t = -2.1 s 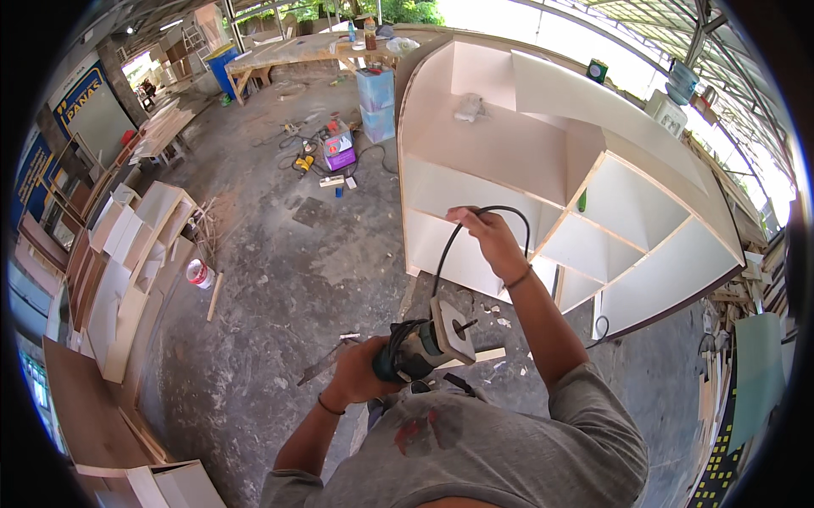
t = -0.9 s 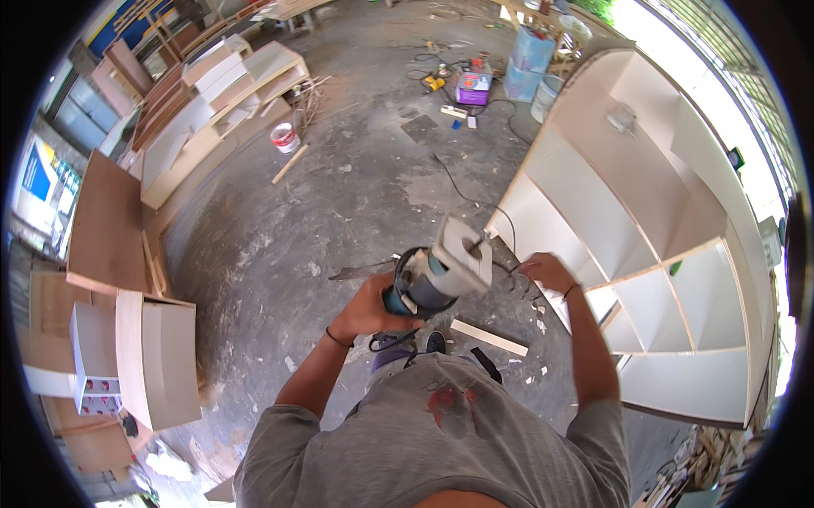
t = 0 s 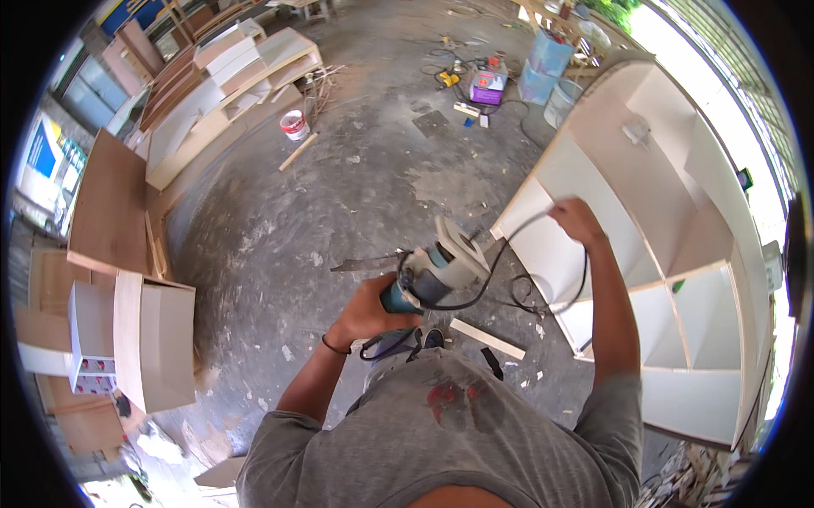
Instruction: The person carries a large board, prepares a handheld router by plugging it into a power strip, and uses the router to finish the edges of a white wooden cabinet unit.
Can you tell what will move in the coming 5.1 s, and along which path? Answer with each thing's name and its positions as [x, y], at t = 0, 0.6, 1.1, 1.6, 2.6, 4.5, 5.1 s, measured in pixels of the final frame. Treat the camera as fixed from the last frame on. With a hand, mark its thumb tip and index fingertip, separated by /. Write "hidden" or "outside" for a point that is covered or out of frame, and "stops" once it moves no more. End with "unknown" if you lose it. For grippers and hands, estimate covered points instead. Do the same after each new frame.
teal handheld router with black cord: [427, 276] [386, 291] [376, 306] [360, 247] [331, 246] [406, 130] [399, 122]
left hand: [415, 318]/[406, 281] [355, 316]/[355, 288] [350, 325]/[348, 298] [344, 294]/[351, 258] [348, 277]/[344, 236] [387, 112]/[391, 128] [394, 121]/[386, 106]
right hand: [551, 211]/[558, 215] [631, 171]/[626, 174] [636, 75]/[625, 68] [382, 286]/[379, 265] [345, 230]/[359, 248] [415, 149]/[416, 137] [413, 128]/[396, 133]

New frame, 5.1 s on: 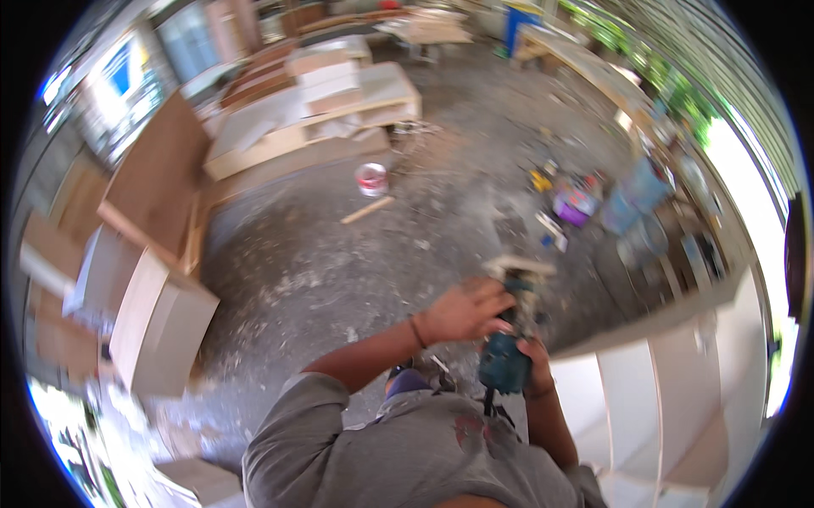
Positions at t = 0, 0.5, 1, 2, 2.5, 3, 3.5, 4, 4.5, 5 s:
teal handheld router with black cord: [511, 328] [522, 329] [532, 339] [531, 342] [531, 344] [529, 347] [507, 348] stops
left hand: [508, 331]/[506, 302] [513, 323]/[498, 314] [517, 343]/[503, 334] [512, 348]/[517, 335] [504, 346]/[507, 332] [500, 330]/[500, 335] [497, 348]/[525, 323] [508, 333]/[530, 318] [507, 346]/[530, 321] [506, 347]/[526, 322]
right hand: [524, 343]/[500, 327] [517, 350]/[519, 316] [523, 364]/[536, 320] [532, 368]/[535, 325] [526, 374]/[539, 327] [525, 376]/[535, 329] [489, 391]/[495, 360] [500, 392]/[501, 350] [487, 398]/[499, 361] [490, 396]/[498, 364]

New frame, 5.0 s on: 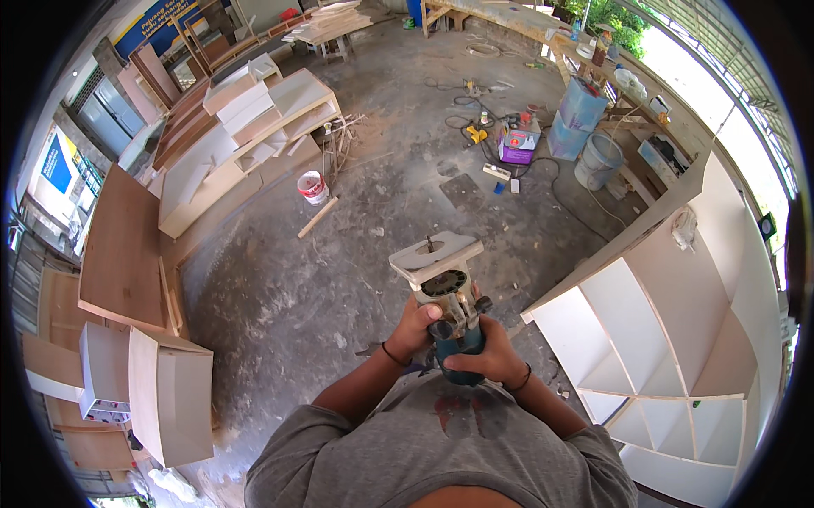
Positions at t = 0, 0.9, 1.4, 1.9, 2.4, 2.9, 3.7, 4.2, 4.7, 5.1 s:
teal handheld router with black cord: [452, 311] [433, 292] [413, 281] [386, 258] [367, 241] [357, 249] [345, 231] [340, 245] [348, 264] [347, 257]
left hand: [436, 309]/[463, 277] [436, 285]/[434, 257] [430, 279]/[413, 254] [398, 256]/[382, 235] [381, 241]/[368, 218] [365, 232]/[382, 223] [350, 220]/[351, 206] [336, 217]/[368, 215] [344, 226]/[379, 234] [341, 222]/[376, 228]
right hand: [447, 363]/[453, 327] [454, 333]/[476, 315] [431, 307]/[446, 309] [402, 278]/[413, 277] [378, 269]/[393, 263] [352, 264]/[353, 248] [355, 244]/[362, 245] [333, 257]/[333, 243] [342, 275]/[342, 260] [342, 263]/[348, 258]

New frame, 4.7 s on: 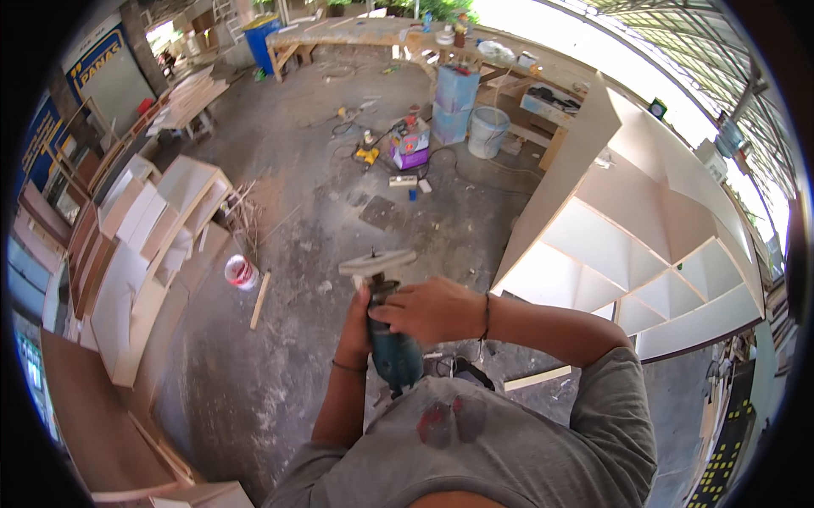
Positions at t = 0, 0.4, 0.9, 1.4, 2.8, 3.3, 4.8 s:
teal handheld router with black cord: [388, 320] [385, 314] [375, 292] [382, 278] [381, 283] [376, 289] [385, 281]
left hand: [362, 286]/[390, 279] [357, 284]/[386, 274] [371, 285]/[357, 272] [412, 287]/[357, 277] [401, 278]/[363, 266] [390, 293]/[363, 279] [328, 263]/[370, 239]
right hand: [398, 332]/[388, 318] [392, 321]/[398, 313] [393, 309]/[411, 298] [413, 291]/[424, 288] [408, 279]/[422, 278] [412, 283]/[416, 287] [406, 253]/[398, 217]

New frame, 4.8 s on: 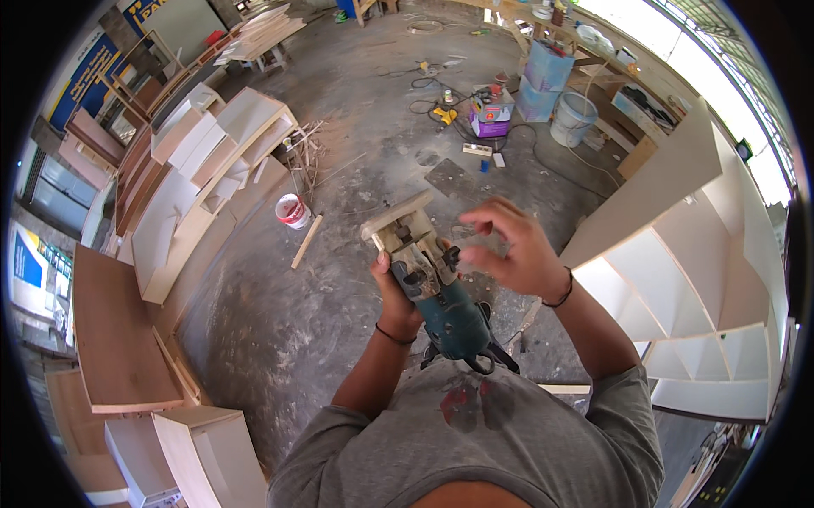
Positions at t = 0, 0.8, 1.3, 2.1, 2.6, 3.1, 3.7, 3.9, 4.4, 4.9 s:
teal handheld router with black cord: [432, 282] [528, 168] [493, 125] [322, 71] [253, 101] [336, 70] [437, 104] [443, 132] [430, 140] [438, 142]
left hand: [374, 251]/[427, 229] [508, 146]/[507, 163] [474, 114]/[474, 121] [306, 69]/[329, 64] [237, 102]/[254, 91] [322, 64]/[339, 64] [431, 95]/[440, 111] [440, 124]/[447, 141] [429, 132]/[434, 149] [435, 134]/[440, 151]
right hand: [463, 264]/[462, 218] [529, 211]/[520, 188] [494, 158]/[490, 149] [506, 135]/[505, 132] [566, 80]/[570, 80] [651, 79]/[653, 86] [517, 183]/[513, 185] [479, 182]/[477, 185] [468, 170]/[468, 176] [517, 147]/[515, 152]

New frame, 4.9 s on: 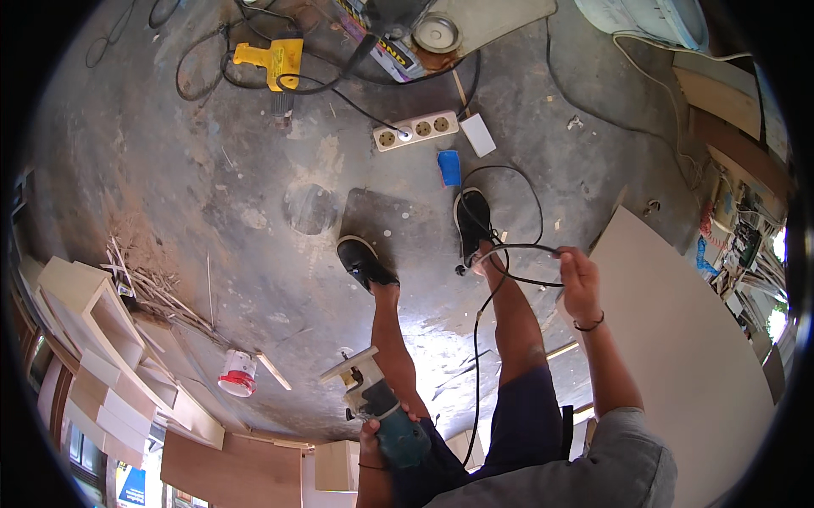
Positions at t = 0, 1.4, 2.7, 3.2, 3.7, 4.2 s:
teal handheld router with black cord: [383, 409] [386, 320] [385, 316] [384, 319] stops
white power strip: [416, 131] [416, 131] [416, 131] [420, 127] [449, 131] [458, 153]
left hand: [371, 422]/[391, 392] [370, 329]/[403, 310] [371, 327]/[404, 308] [375, 334]/[407, 313] stops
right hand: [564, 255]/[555, 258] [461, 132]/[464, 131] [454, 127]/[459, 126] [400, 129]/[391, 120] [440, 144]/[440, 140] [458, 168]/[459, 160]

